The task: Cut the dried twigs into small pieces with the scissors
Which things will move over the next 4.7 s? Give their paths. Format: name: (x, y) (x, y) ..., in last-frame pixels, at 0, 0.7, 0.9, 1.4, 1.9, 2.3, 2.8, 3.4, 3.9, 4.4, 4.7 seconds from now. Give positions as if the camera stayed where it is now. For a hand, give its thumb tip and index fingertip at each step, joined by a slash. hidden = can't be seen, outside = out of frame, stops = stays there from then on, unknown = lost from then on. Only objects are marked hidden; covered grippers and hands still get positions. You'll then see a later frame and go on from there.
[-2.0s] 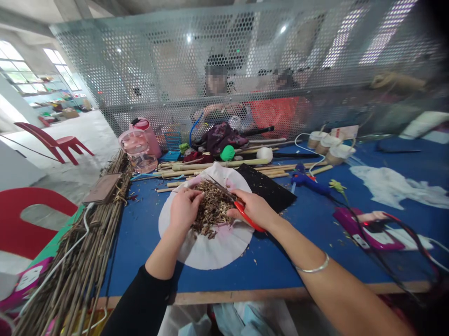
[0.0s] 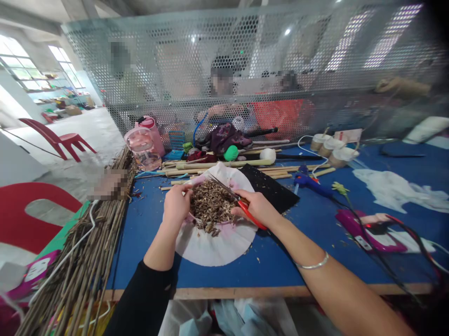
red and yellow scissors: (240, 203) (243, 197) (244, 197) (242, 198) (240, 199) (237, 199) (235, 205) (234, 206) (233, 209) stops
left hand: (191, 191)/(192, 187) (198, 198)/(199, 198) (216, 198)/(218, 193) (224, 206)/(225, 208) (216, 195)/(217, 191) (214, 191)/(214, 188) (214, 189)/(214, 189) (212, 192)/(212, 188) (216, 192)/(215, 193) stops
right hand: (230, 211)/(230, 197) (233, 204)/(235, 190) (234, 203)/(235, 190) (233, 204)/(234, 191) (230, 206)/(233, 190) (228, 207)/(231, 191) (224, 217)/(225, 192) (223, 220)/(225, 194) (221, 222)/(224, 195) (221, 225)/(222, 196) (221, 221)/(221, 199)

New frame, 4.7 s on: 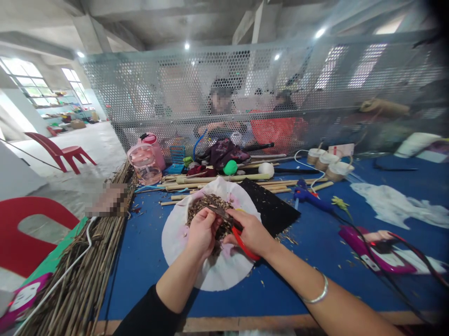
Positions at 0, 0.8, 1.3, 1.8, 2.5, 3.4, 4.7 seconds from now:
red and yellow scissors: (234, 228) (234, 226) (233, 225) (245, 213) (241, 217) (236, 224) (238, 215)
left hand: (218, 208)/(216, 213) (217, 210)/(214, 216) (217, 210)/(218, 218) (226, 219)/(230, 220) (217, 208)/(220, 210) (216, 215)/(224, 214) (213, 207)/(216, 206)
right hand: (223, 239)/(222, 215) (224, 234)/(224, 222) (224, 236)/(223, 220) (234, 221)/(235, 203) (231, 231)/(232, 207) (229, 245)/(226, 213) (227, 226)/(227, 206)

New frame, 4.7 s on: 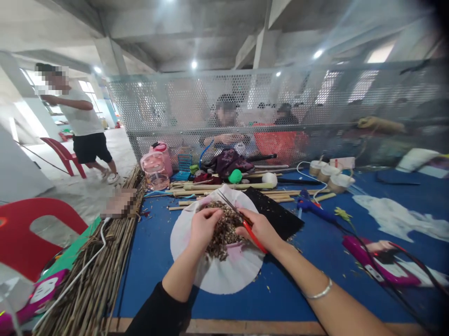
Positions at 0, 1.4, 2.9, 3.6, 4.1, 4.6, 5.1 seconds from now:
red and yellow scissors: (244, 220) (234, 224) (245, 214) (233, 223) (230, 224) (230, 224) (238, 214)
left hand: (220, 212)/(223, 211) (220, 211)/(221, 212) (214, 224)/(216, 223) (211, 202)/(217, 208) (215, 206)/(221, 208) (214, 207)/(221, 210) (210, 222)/(207, 220)
right hand: (234, 231)/(233, 212) (223, 237)/(226, 211) (233, 220)/(236, 204) (222, 236)/(224, 211) (219, 238)/(222, 212) (221, 235)/(223, 214) (230, 222)/(231, 205)

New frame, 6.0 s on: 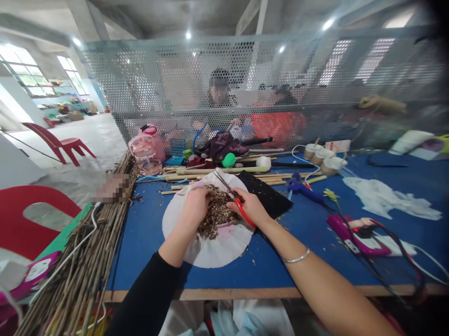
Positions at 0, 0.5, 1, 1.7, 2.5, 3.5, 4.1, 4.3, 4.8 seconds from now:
red and yellow scissors: (236, 199) (236, 199) (235, 200) (232, 202) (231, 206) (240, 198) (243, 216) (245, 223) (232, 217)
left hand: (210, 198)/(212, 198) (201, 197)/(204, 189) (210, 211)/(211, 210) (204, 193)/(205, 199) (209, 192)/(210, 197) (219, 207)/(216, 191) (201, 194)/(205, 190) (204, 194)/(207, 190) (211, 203)/(216, 201)
right hand: (226, 204)/(229, 191) (226, 204)/(229, 191) (226, 204)/(228, 192) (225, 212)/(226, 194) (223, 216)/(222, 205) (230, 203)/(233, 190) (240, 203)/(235, 220) (239, 207)/(234, 228) (228, 201)/(223, 224)

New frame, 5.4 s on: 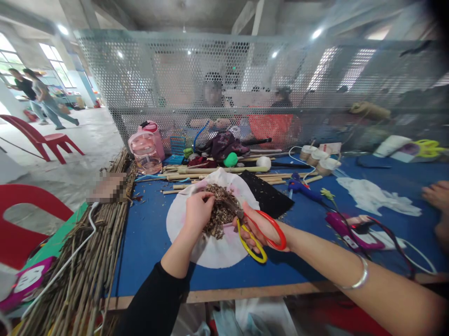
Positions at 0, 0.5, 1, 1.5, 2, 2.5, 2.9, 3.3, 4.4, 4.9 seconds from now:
left hand: (213, 197)/(215, 196) (219, 204)/(216, 190) (218, 202)/(217, 200) (217, 197)/(217, 196) (217, 210)/(210, 205) (214, 229)/(214, 229) (212, 202)/(215, 199) (215, 201)/(218, 195) (218, 200)/(213, 190) (218, 202)/(214, 195)
right hand: (242, 202)/(236, 226) (239, 203)/(234, 227) (236, 206)/(236, 226) (243, 205)/(237, 230) (244, 203)/(238, 224) (249, 204)/(242, 223) (248, 207)/(243, 226) (245, 209)/(240, 230) (238, 209)/(234, 229) (238, 210)/(236, 230)

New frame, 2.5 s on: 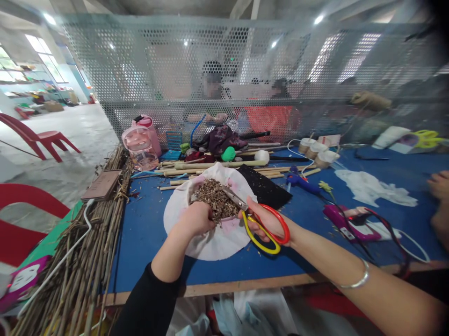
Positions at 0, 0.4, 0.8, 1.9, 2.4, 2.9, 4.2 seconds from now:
red and yellow scissors: (247, 212) (247, 213) (246, 219) (240, 218) (240, 219) (240, 219) (248, 219)
left hand: (211, 224)/(211, 224) (209, 197)/(212, 194) (212, 196)/(216, 190) (215, 195)/(210, 185) (215, 197)/(211, 190) (213, 196)/(208, 187) (210, 218)/(211, 218)
right hand: (247, 198)/(239, 218) (245, 201)/(240, 220) (243, 203)/(237, 224) (235, 204)/(231, 224) (235, 204)/(234, 224) (237, 204)/(231, 224) (246, 203)/(239, 223)

